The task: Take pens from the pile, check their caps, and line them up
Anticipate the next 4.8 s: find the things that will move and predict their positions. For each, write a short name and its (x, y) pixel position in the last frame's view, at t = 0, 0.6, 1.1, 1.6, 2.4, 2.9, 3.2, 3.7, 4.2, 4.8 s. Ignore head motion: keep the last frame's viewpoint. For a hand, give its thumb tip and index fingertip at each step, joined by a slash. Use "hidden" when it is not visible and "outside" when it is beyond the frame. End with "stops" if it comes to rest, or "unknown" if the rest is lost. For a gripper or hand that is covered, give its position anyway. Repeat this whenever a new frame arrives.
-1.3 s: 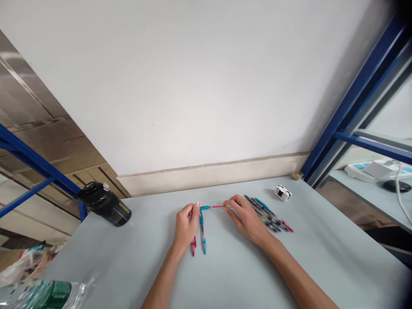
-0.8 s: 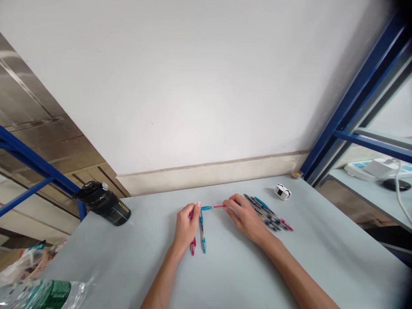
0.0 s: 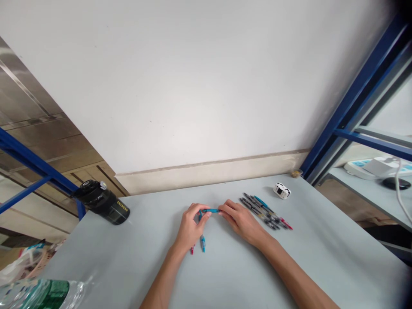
left hand: (209, 212)/(211, 210) (209, 213)/(212, 211) (209, 214)/(213, 213) (210, 215)/(212, 213) (213, 217)/(216, 215) stops

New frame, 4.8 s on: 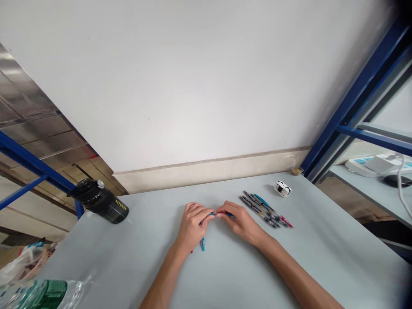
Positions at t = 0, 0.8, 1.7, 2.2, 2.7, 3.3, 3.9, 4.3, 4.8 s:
teal pen with red refill: (216, 215) (216, 213) (219, 213) (239, 202) (255, 206) (238, 199) (228, 200) (215, 221) (218, 223)
left hand: (213, 214)/(216, 214) (216, 216)/(217, 215) (218, 217)/(218, 227) (204, 206)/(208, 206) (199, 204)/(204, 205) (201, 204)/(205, 206) (202, 204)/(204, 207) (207, 209)/(209, 206) (209, 220)/(223, 213)
right hand: (219, 213)/(217, 216) (222, 206)/(221, 205) (221, 210)/(226, 212) (245, 186)/(241, 192) (266, 185)/(264, 203) (252, 183)/(240, 190) (224, 204)/(223, 201) (218, 221)/(213, 217) (241, 206)/(238, 203)

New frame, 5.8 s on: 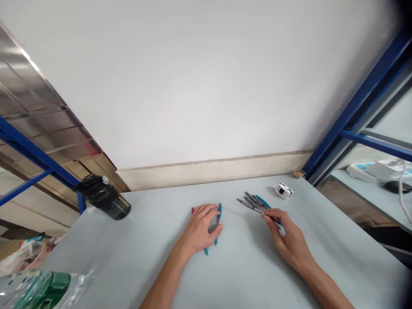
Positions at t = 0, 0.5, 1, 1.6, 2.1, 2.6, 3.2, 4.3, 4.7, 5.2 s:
teal pen with red refill: (218, 223) (207, 226) (206, 225) (205, 223) (209, 223) stops
gray pen: (259, 213) (226, 183) (234, 189) (236, 194) (222, 214) (217, 213) (216, 211) (212, 210) (211, 209) (208, 205)
left hand: (221, 226)/(224, 215) (209, 226)/(223, 212) (205, 216)/(216, 205) (204, 208)/(209, 204) (209, 205)/(212, 201) (209, 208)/(205, 220) (210, 209)/(212, 214) (207, 205)/(204, 220) (205, 204)/(203, 214) (199, 200)/(196, 215)
right hand: (266, 218)/(265, 216) (233, 183)/(229, 187) (231, 193)/(232, 193) (236, 186)/(230, 200) (216, 214)/(226, 221) (216, 214)/(226, 223) (217, 214)/(224, 219) (218, 211)/(223, 219) (220, 210)/(219, 217) (220, 210)/(218, 207)

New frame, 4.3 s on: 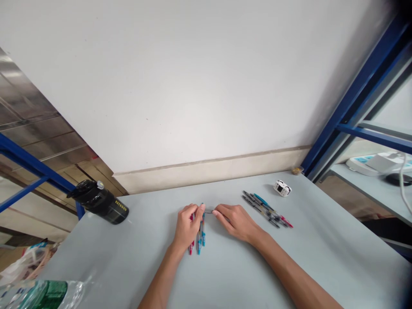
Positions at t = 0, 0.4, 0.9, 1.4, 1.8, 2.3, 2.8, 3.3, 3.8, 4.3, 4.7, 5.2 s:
gray pen: (209, 211) (208, 210) (204, 206) (203, 206) (203, 205) (203, 204) (200, 201) (200, 203) (209, 208) stops
left hand: (203, 206)/(200, 221) (201, 205)/(200, 216) (195, 201)/(192, 217) (193, 200)/(190, 216) (192, 200)/(189, 216) (191, 199)/(189, 216) (184, 197)/(186, 213) (187, 198)/(186, 214) (204, 205)/(203, 215) (205, 208)/(208, 206) stops
right hand: (215, 212)/(220, 220) (216, 211)/(217, 217) (217, 211)/(215, 208) (219, 206)/(217, 207) (219, 206)/(217, 207) (219, 207)/(217, 206) (221, 205)/(218, 206) (221, 206)/(217, 206) (216, 210)/(212, 209) (217, 210)/(215, 209) stops

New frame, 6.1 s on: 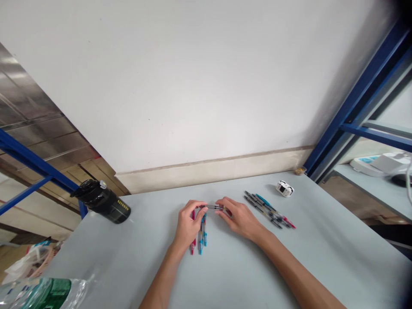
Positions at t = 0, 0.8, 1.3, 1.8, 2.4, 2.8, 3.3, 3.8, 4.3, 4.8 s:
gray pen: (213, 207) (217, 201) (238, 197) (253, 202) (246, 198) (228, 196) (217, 224) (215, 226) (214, 229) (206, 230)
left hand: (206, 207)/(208, 205) (207, 207)/(208, 207) (204, 205)/(206, 205) (202, 204)/(205, 206) (209, 217)/(212, 207) (204, 215)/(213, 206) (203, 215)/(212, 201) (212, 216)/(213, 203) (215, 222)/(214, 213) (208, 222)/(215, 207)
right hand: (219, 210)/(216, 209) (228, 194)/(226, 194) (243, 182)/(239, 185) (261, 183)/(262, 197) (251, 179)/(253, 195) (231, 190)/(228, 196) (214, 217)/(213, 221) (218, 210)/(214, 215) (262, 212)/(264, 209) (265, 212)/(264, 214)

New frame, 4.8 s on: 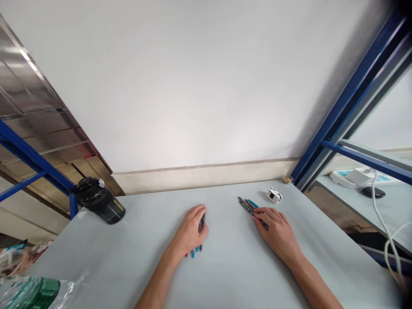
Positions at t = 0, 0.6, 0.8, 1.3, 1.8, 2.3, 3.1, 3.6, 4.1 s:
gray pen: (255, 216) (257, 211) (257, 210) (239, 207) (209, 209) (212, 213) (214, 208) (208, 209) (209, 210)
left hand: (203, 224)/(210, 210) (203, 220)/(211, 220) (203, 219)/(210, 220) (208, 220)/(214, 218) (206, 222)/(210, 222) (208, 217)/(211, 213) (208, 206)/(203, 217) (199, 207)/(200, 215) (203, 208)/(204, 211)
right hand: (256, 216)/(255, 218) (263, 216)/(260, 209) (263, 216)/(261, 208) (234, 209)/(233, 209) (211, 213)/(211, 213) (213, 217)/(219, 220) (217, 209)/(217, 209) (215, 209)/(213, 209) (215, 210)/(211, 208)

